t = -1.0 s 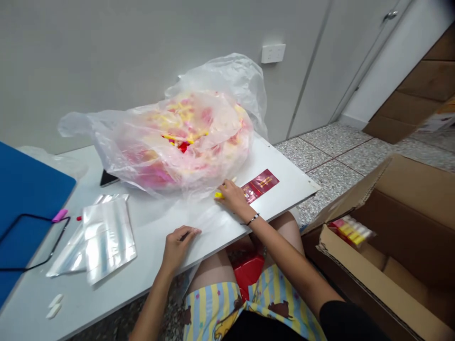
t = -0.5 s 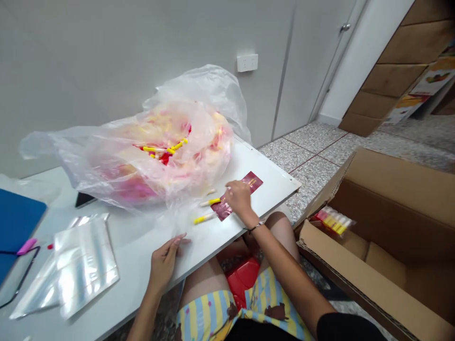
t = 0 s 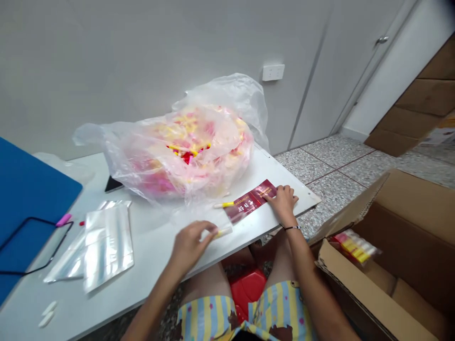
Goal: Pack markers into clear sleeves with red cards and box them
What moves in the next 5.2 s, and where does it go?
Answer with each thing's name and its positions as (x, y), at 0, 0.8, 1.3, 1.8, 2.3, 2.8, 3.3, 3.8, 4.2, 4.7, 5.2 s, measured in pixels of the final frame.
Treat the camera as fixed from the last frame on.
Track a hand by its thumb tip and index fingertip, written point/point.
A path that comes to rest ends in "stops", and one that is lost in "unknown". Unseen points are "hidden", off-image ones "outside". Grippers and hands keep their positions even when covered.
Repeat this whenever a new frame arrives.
red printed card: (250, 201) (269, 192) (277, 191) (278, 210) (280, 216) (274, 217) (277, 219) (270, 218) (266, 214) (244, 212) (227, 220)
clear plastic sleeve: (208, 231) (208, 231) (219, 231) (212, 232) (209, 234) (208, 236) (206, 238) (197, 245) (196, 245) (197, 246) (193, 249)
yellow marker with white cap: (221, 232) (225, 207) stops
left hand: (216, 232)/(216, 232) (203, 215)/(221, 201) (226, 239)/(225, 220) (223, 226)/(220, 223) (214, 231)/(213, 217) (209, 225)/(212, 226) (204, 233)/(211, 223) (205, 236)/(211, 224) (207, 236)/(211, 223) (207, 235)/(210, 221) (223, 249)/(211, 213)
right hand: (266, 194)/(276, 190) (292, 191)/(292, 188) (292, 203)/(301, 196) (290, 228)/(307, 221) (293, 231)/(308, 224) (288, 231)/(303, 224) (292, 231)/(307, 226) (290, 219)/(300, 212) (285, 210)/(292, 200) (262, 200)/(262, 190) (238, 212)/(238, 202)

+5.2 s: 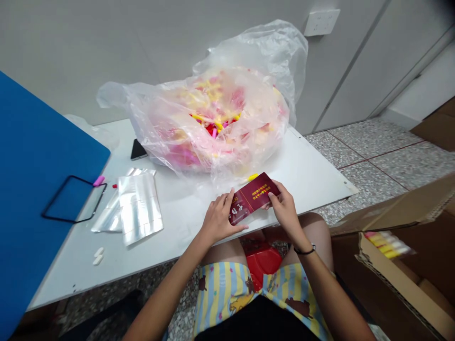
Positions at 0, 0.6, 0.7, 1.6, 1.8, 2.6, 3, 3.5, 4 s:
red printed card: (251, 198) (227, 217) (230, 216) (232, 214) (232, 214) (238, 214) (241, 216) (237, 218) (245, 212)
clear plastic sleeve: (227, 223) (225, 220) (227, 219) (229, 216) (227, 217) (237, 216) (240, 219) (235, 220) (243, 214)
left hand: (247, 225)/(236, 189) (250, 224)/(242, 189) (251, 228)/(243, 191) (254, 220)/(248, 187) (256, 221)/(246, 188) (262, 224)/(252, 190) (271, 227)/(257, 188) (275, 222)/(260, 185) (266, 221)/(257, 189)
right hand: (267, 191)/(266, 181) (262, 205)/(256, 204) (266, 203)/(261, 198) (271, 198)/(268, 195) (271, 193)/(271, 186) (265, 202)/(264, 200) (268, 203)/(268, 201) (263, 209)/(265, 209) (271, 202)/(273, 203)

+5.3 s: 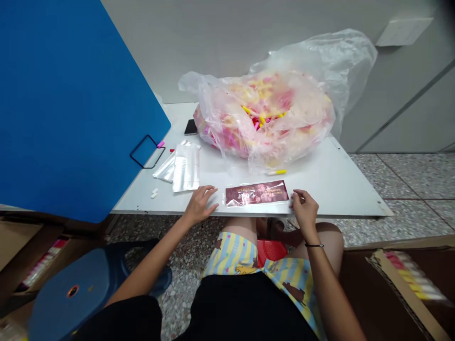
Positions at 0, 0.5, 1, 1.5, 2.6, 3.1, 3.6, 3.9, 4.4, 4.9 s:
yellow marker with white cap: hidden hidden hidden hidden (295, 173) (295, 184) (294, 185) (296, 183) (290, 185) (290, 185)
left hand: (217, 203)/(218, 190) (212, 195)/(208, 185) (210, 194)/(208, 184) (210, 195)/(207, 184) (277, 206)/(274, 178) (274, 194)/(273, 177) (278, 205)/(275, 178) (277, 199)/(275, 177) (275, 191)/(280, 181) (278, 183)/(284, 186)
right hand: (294, 194)/(292, 191) (298, 196)/(295, 191) (295, 196)/(290, 192) (292, 196)/(288, 191) (290, 172)/(290, 167) (302, 178)/(306, 177) (299, 178)/(304, 176) (301, 177)/(308, 177) (294, 179)/(299, 177) (295, 179)/(299, 176)

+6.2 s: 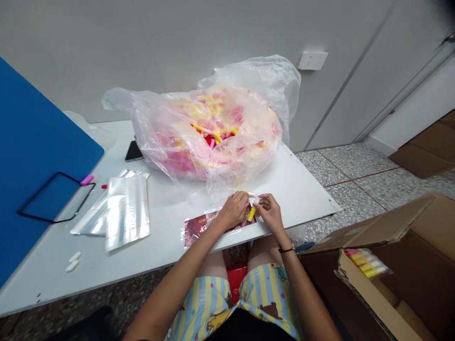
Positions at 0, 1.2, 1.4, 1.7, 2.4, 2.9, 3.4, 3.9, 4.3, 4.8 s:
red printed card: (220, 224) (220, 223) (220, 223) (220, 223) (220, 223) (217, 227) (210, 235) (210, 237) stops
clear plastic sleeve: (218, 224) (217, 224) (218, 224) (218, 224) (218, 224) (214, 228) (207, 236) (207, 238) stops
yellow marker with white cap: (253, 211) (242, 219) (242, 221) (242, 222) (240, 221) (240, 219) (233, 224) (232, 227) (230, 232) (229, 232)
yellow marker with white cap: (250, 194) (249, 194) (258, 194) (259, 204) (246, 216) (245, 218) (239, 223) (237, 226) (236, 230) (234, 229)
left hand: (248, 203)/(250, 206) (247, 203)/(248, 205) (247, 203)/(248, 205) (247, 204)/(248, 206) (248, 202)/(249, 205) (244, 202)/(244, 204) (238, 205)/(241, 205) (241, 240)/(239, 209) (244, 243)/(241, 209) (231, 213)/(239, 211)
right hand: (255, 204)/(258, 199) (257, 197)/(253, 194) (261, 192)/(262, 192) (264, 195)/(268, 191) (248, 207)/(245, 207) (246, 214)/(244, 204) (243, 215)/(239, 209) (241, 215)/(236, 212) (238, 223)/(240, 205) (234, 218)/(236, 216)

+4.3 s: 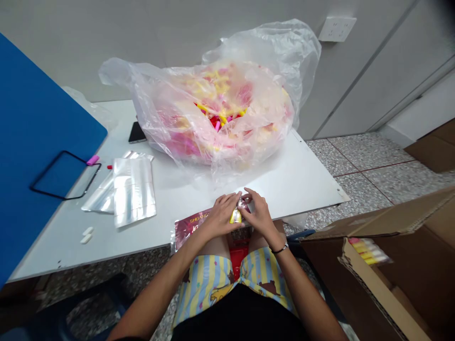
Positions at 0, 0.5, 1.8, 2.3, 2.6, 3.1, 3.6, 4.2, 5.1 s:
yellow marker with white cap: (233, 216) (232, 215) (229, 216) (229, 217) (226, 220) (227, 224) (223, 216) (225, 209) hidden
yellow marker with white cap: (239, 214) (237, 213) (233, 213) (234, 214) (231, 216) (232, 219) (229, 213) (231, 207) (230, 216)
left hand: (246, 227)/(244, 194) (235, 197)/(242, 196) (231, 197)/(238, 197) (234, 196)/(236, 201) (235, 194)/(237, 199) (236, 195)/(238, 199) (235, 191)/(237, 198) (230, 187)/(234, 187) (238, 223)/(239, 192)
right hand: (241, 207)/(243, 190) (237, 203)/(239, 200) (238, 210)/(236, 209) (240, 209)/(238, 208) (237, 210)/(239, 195) (239, 213)/(237, 198) (235, 207)/(235, 186) (240, 200)/(241, 186) (211, 134)/(207, 131)

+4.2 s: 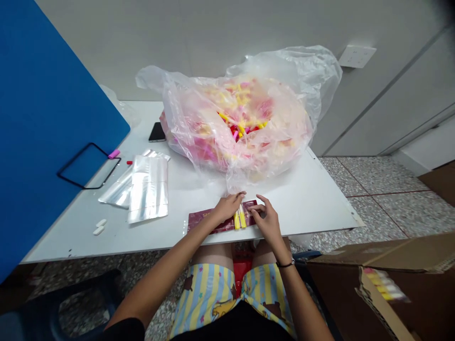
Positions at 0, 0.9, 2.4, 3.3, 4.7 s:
yellow marker with white cap: (242, 216) (241, 225) (244, 222) (244, 221) hidden
left hand: (244, 196)/(247, 196) (249, 233)/(253, 202) (254, 231)/(253, 199) (254, 229)/(253, 198) (254, 222)/(254, 198)
right hand: (253, 211)/(255, 196) (230, 142)/(226, 138) (259, 203)/(256, 201) (254, 207)/(253, 199) (252, 214)/(256, 196)

